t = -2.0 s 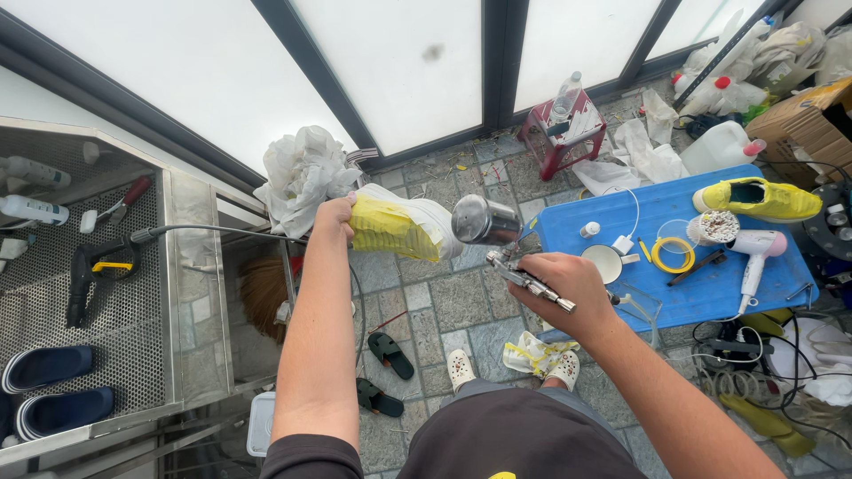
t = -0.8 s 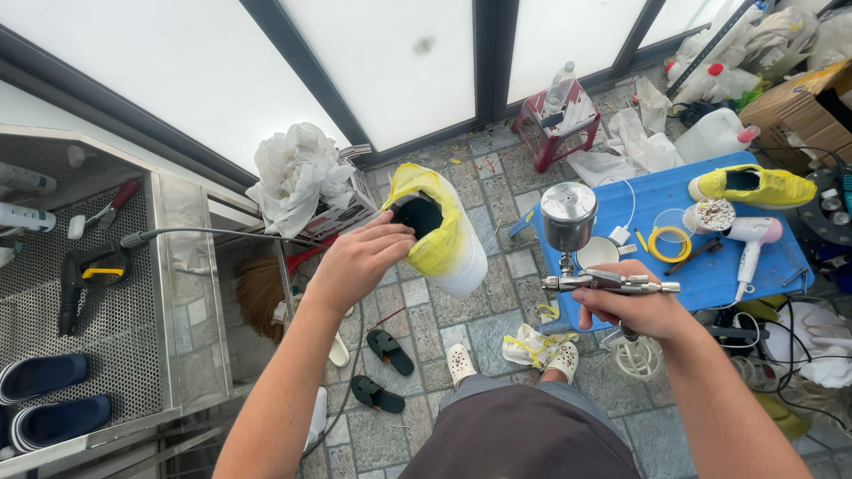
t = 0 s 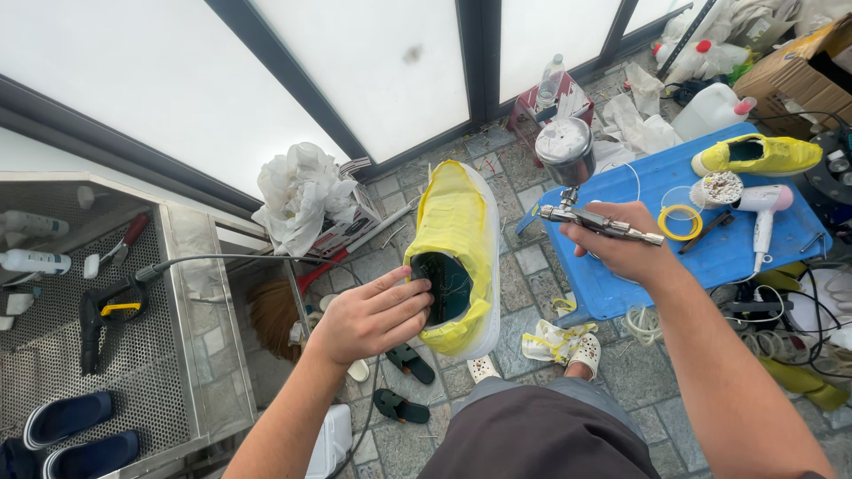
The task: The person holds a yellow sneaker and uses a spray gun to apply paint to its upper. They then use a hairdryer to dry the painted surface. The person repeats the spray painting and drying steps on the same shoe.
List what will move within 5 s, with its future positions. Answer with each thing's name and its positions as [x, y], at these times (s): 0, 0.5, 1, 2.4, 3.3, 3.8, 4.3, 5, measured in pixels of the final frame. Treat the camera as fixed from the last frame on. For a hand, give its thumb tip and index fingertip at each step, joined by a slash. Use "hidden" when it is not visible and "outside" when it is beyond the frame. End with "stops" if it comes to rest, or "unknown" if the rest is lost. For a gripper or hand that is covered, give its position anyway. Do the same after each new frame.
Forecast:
yellow masked sneaker with white sole: [455, 255] [459, 298] [480, 316] [548, 324] [547, 313] [644, 289] outside outside
metal spray gun with paint cup: [572, 200] [580, 178] [691, 269] [750, 255] [753, 222] [814, 336] outside outside
left hand: [418, 314]/[414, 315] [407, 340]/[403, 338] [472, 310]/[472, 287] [471, 401]/[495, 385] [448, 387]/[481, 368] [583, 336]/[591, 320] outside outside
right hand: [567, 231]/[566, 233] [572, 206]/[573, 208] [666, 292]/[659, 295] [752, 296]/[755, 305] [743, 260]/[737, 265] [803, 375]/[807, 377] outside outside

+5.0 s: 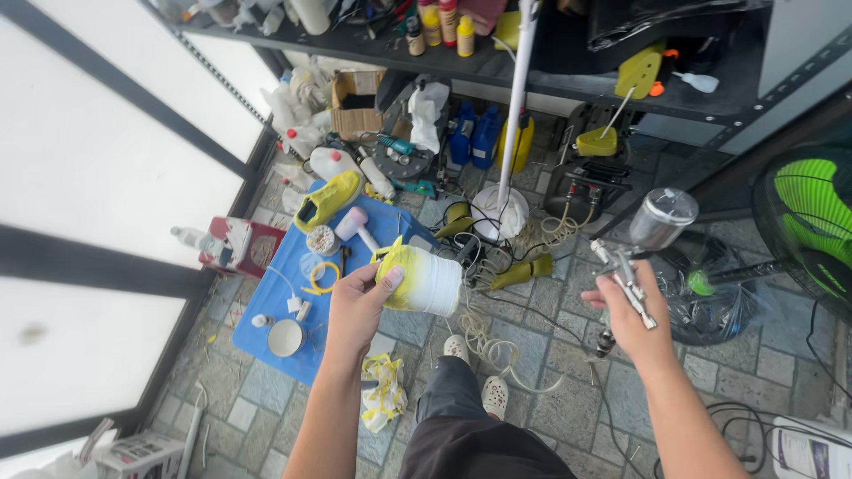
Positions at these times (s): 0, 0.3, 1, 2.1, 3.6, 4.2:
yellow masked sneaker with white sole: [421, 279] [454, 244] [476, 200] [483, 197] [460, 209] [497, 173]
metal spray gun with paint cup: [631, 253] [707, 191] [715, 64] [713, 108] [670, 93] [732, 40]
left hand: [398, 272]/[402, 267] [410, 215]/[437, 231] [440, 186]/[452, 193] [448, 190]/[459, 197] [431, 200]/[435, 207] [466, 163]/[469, 168]
right hand: [604, 281]/[609, 275] [659, 215]/[682, 213] [679, 104]/[696, 85] [678, 138]/[700, 134] [641, 130]/[661, 116] [682, 85]/[701, 70]

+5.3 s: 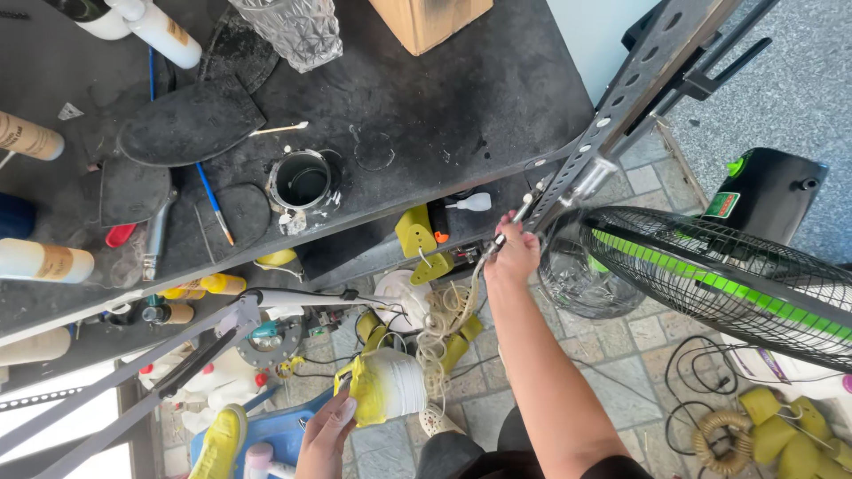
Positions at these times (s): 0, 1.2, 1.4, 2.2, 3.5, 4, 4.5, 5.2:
yellow masked sneaker with white sole: [385, 386] [381, 383] [366, 402] outside outside outside outside outside
metal spray gun with paint cup: [546, 197] [532, 213] [532, 213] hidden hidden hidden hidden hidden
pink and white hair dryer: [261, 462] [261, 462] [261, 462] [261, 462] outside outside outside outside
left hand: [343, 404]/[353, 388] [353, 391]/[359, 381] [335, 413]/[348, 403] outside outside outside outside outside
right hand: [507, 220]/[521, 232] [478, 270]/[501, 264] [412, 323]/[415, 311] [339, 415]/[338, 404] [351, 456]/[358, 451] outside outside outside

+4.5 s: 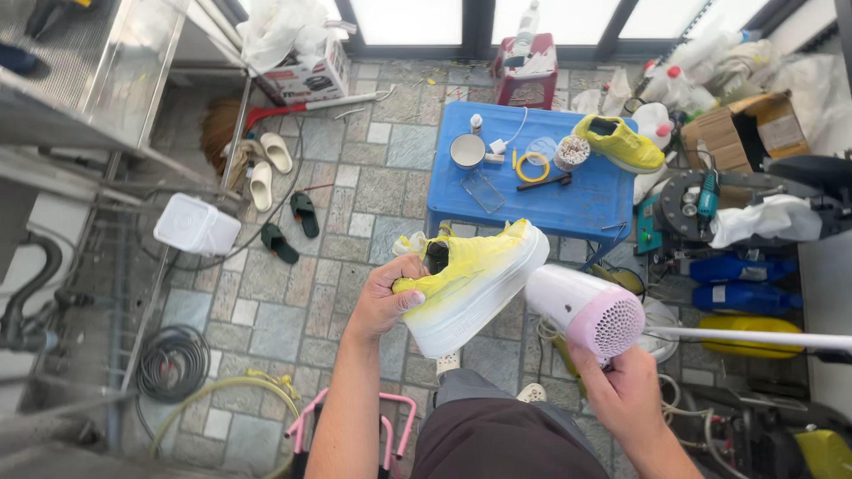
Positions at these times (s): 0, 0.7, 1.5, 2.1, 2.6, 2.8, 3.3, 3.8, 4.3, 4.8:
yellow masked sneaker with white sole: [471, 283] [472, 263] [494, 271] [501, 273] [501, 273] [501, 275] [505, 282] [510, 279] [509, 274] [508, 267]
pink and white hair dryer: [586, 313] [540, 310] [656, 327] [662, 331] [678, 312] [685, 296] [728, 264] [723, 283] [693, 277] [675, 287]
left hand: [424, 298]/[409, 295] [416, 276]/[408, 271] [423, 279]/[416, 273] [423, 280]/[417, 273] [428, 283]/[420, 274] [427, 283]/[421, 274] [429, 287]/[422, 276] [443, 290]/[433, 278] [458, 286]/[446, 273] [473, 276]/[452, 270]
right hand: [578, 347]/[576, 336] [544, 365]/[537, 350] [628, 359]/[620, 349] [627, 361]/[617, 353] [642, 347]/[639, 336] [655, 332]/[651, 329] [694, 301]/[691, 298] [707, 311]/[685, 309] [673, 306]/[659, 301] [645, 326]/[641, 319]

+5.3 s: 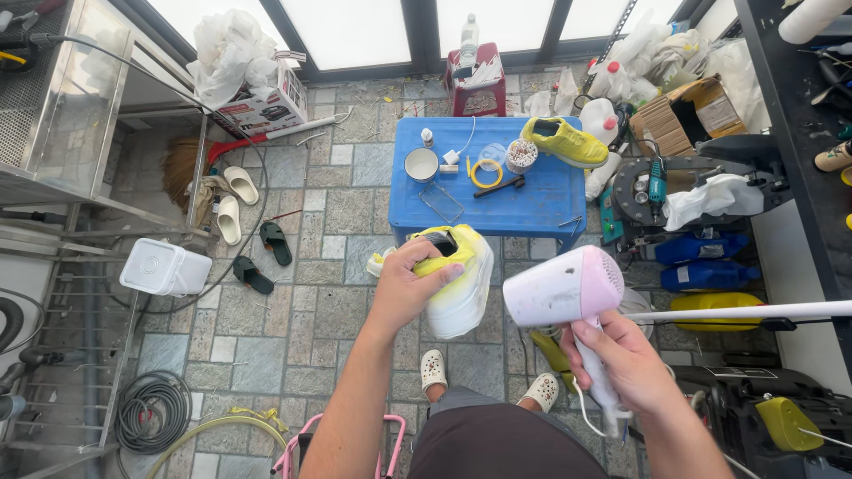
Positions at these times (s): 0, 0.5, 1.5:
yellow masked sneaker with white sole: [455, 277] [471, 259] [442, 242]
pink and white hair dryer: [566, 294] [574, 284] [498, 306]
left hand: [461, 269]/[446, 270] [459, 257]/[458, 241] [429, 233]/[429, 220]
right hand: [577, 327]/[565, 327] [585, 321]/[585, 301] [520, 323]/[520, 297]

